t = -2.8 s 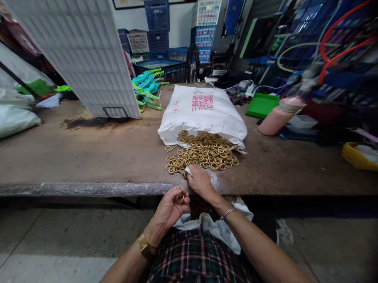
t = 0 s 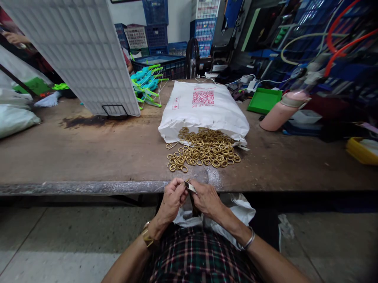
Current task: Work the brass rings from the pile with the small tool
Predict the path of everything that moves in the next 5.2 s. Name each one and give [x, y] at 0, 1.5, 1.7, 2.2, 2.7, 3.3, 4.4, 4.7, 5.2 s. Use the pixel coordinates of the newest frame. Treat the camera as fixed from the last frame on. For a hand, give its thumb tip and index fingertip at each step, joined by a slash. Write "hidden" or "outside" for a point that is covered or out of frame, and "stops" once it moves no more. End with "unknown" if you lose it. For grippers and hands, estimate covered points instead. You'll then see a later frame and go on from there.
small knife with white-wrapped handle: [191, 187] [192, 174] [194, 178] [201, 177] [201, 180] [190, 187] [171, 143] [167, 141] [164, 146]
handful of brass rings: [186, 185] [178, 191] [187, 181] [191, 184] [191, 185] [186, 185] [165, 193] [162, 189] [162, 189]
left hand: [185, 182]/[185, 186] [182, 178]/[181, 180] [187, 180]/[187, 185] [191, 183]/[192, 188] [190, 185]/[189, 189] [187, 181]/[187, 185] [169, 179]/[173, 180] [164, 175]/[165, 184] [164, 173]/[165, 180]
right hand: [194, 192]/[189, 190] [191, 176]/[189, 175] [191, 180]/[190, 181] [193, 180]/[194, 186] [195, 180]/[195, 187] [196, 190]/[191, 188] [171, 146]/[172, 144] [168, 145]/[169, 142] [169, 148]/[169, 145]

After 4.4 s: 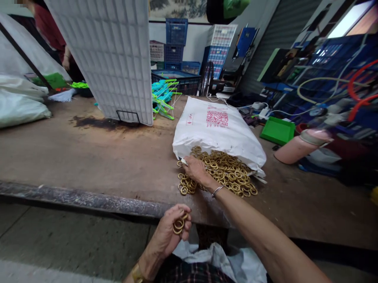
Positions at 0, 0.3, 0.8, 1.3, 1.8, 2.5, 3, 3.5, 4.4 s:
small knife with white-wrapped handle: [184, 161] [179, 158] [175, 162] [178, 170] [224, 211] [231, 215] [215, 224] [222, 199] [217, 193]
handful of brass rings: [179, 225] [175, 218] [175, 218] [176, 209] [213, 213] [220, 225] [217, 228] [217, 243] [201, 231]
left hand: [185, 209]/[188, 209] [178, 201]/[178, 212] [179, 200]/[177, 206] [178, 191]/[176, 191] [216, 215]/[215, 221] [223, 225]/[218, 230] [221, 223]/[215, 229] [224, 229]/[223, 240] [210, 216]/[204, 220]
right hand: [183, 164]/[184, 162] [180, 162]/[180, 158] [180, 165]/[179, 162] [180, 175]/[180, 170] [216, 210]/[216, 217] [224, 216]/[223, 225] [221, 231]/[214, 229] [224, 203]/[220, 200] [218, 197]/[215, 193]

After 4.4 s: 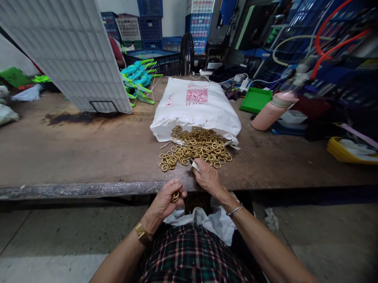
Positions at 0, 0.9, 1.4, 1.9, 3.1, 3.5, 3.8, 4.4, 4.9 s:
small knife with white-wrapped handle: [195, 165] [193, 177] [195, 183] [190, 178] [188, 176] [189, 178] [193, 178] [184, 184] [185, 187]
handful of brass rings: [175, 196] [185, 185] [185, 183] [186, 188] [180, 181] [180, 181] [181, 182] [178, 186] [178, 188]
left hand: [182, 183]/[179, 187] [187, 184]/[187, 189] [186, 184]/[184, 188] [187, 189]/[184, 194] [180, 178]/[181, 182] [179, 180]/[179, 185] [178, 181]/[177, 187] [178, 182]/[177, 188] [178, 187]/[177, 193]
right hand: [195, 169]/[193, 165] [187, 179]/[189, 189] [191, 183]/[191, 189] [194, 184]/[191, 182] [184, 178]/[183, 178] [181, 178]/[184, 184] [186, 178]/[186, 185] [188, 190]/[184, 187] [189, 189]/[185, 190]

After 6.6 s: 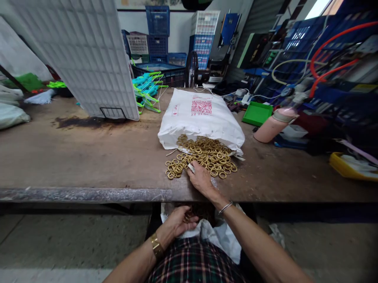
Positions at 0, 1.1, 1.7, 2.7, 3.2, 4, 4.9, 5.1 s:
small knife with white-wrapped handle: [191, 167] [197, 166] [202, 175] [195, 186] [194, 186] [192, 170] [196, 177] [197, 178]
handful of brass rings: hidden hidden [194, 185] [192, 184] [191, 184] [181, 191] [188, 182] [188, 183]
left hand: [192, 206]/[193, 207] [188, 186]/[187, 184] [192, 185]/[196, 185] [193, 182]/[190, 186] [193, 182]/[189, 188] [185, 184]/[184, 182] [190, 183]/[190, 187] [190, 181]/[189, 188]
right hand: [189, 169]/[190, 167] [193, 168]/[191, 170] [196, 177]/[195, 182] [198, 190]/[195, 192] [196, 189]/[192, 191] [192, 173]/[192, 172] [190, 176]/[193, 182] [190, 177]/[193, 183]

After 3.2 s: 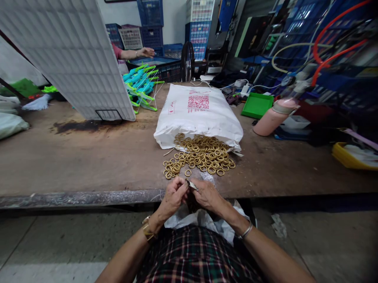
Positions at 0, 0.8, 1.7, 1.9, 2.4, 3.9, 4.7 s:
small knife with white-wrapped handle: [192, 185] [190, 169] [193, 177] [193, 177] [188, 185] [178, 168] [192, 174]
handful of brass rings: [187, 185] [178, 192] [184, 183] [185, 183] [183, 184] [170, 194] [184, 181]
left hand: [188, 183]/[186, 188] [181, 185]/[180, 183] [186, 183]/[187, 187] [186, 182]/[185, 188] [184, 181]/[182, 186] [172, 181]/[172, 185] [182, 179]/[183, 183]
right hand: [194, 188]/[190, 190] [189, 172]/[190, 171] [187, 176]/[190, 182] [187, 178]/[190, 183] [189, 187]/[187, 191] [180, 170]/[178, 170] [184, 179]/[186, 181]

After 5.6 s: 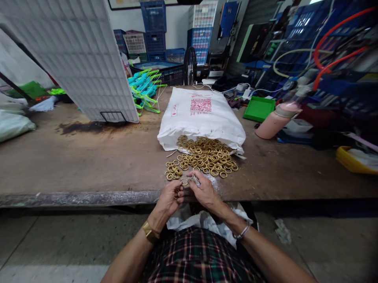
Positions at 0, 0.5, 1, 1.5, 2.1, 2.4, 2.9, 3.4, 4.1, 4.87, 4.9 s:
small knife with white-wrapped handle: [196, 179] [197, 179] [192, 181] [191, 178] [191, 184] [188, 186] [189, 178] [177, 154] [177, 154] [201, 177] [201, 178]
handful of brass rings: [185, 183] [185, 184] [185, 186] [183, 187] [186, 186] [184, 187] [185, 189] [171, 202] [168, 197] [188, 185] [188, 186]
left hand: [183, 181]/[179, 185] [183, 180]/[183, 180] [186, 184]/[186, 186] [187, 185]/[185, 190] [185, 184]/[183, 188] [185, 184]/[183, 188] [186, 189]/[184, 195] [176, 186]/[176, 190] [169, 183]/[170, 189] [188, 184]/[187, 185] [189, 184]/[188, 186]
right hand: [190, 181]/[187, 177] [189, 180]/[190, 187] [186, 182]/[187, 188] [186, 181]/[188, 187] [191, 186]/[190, 189] [191, 190]/[188, 190] [194, 184]/[190, 181] [179, 157]/[179, 155] [179, 157]/[179, 157] [190, 179]/[188, 179] [190, 180]/[189, 180]

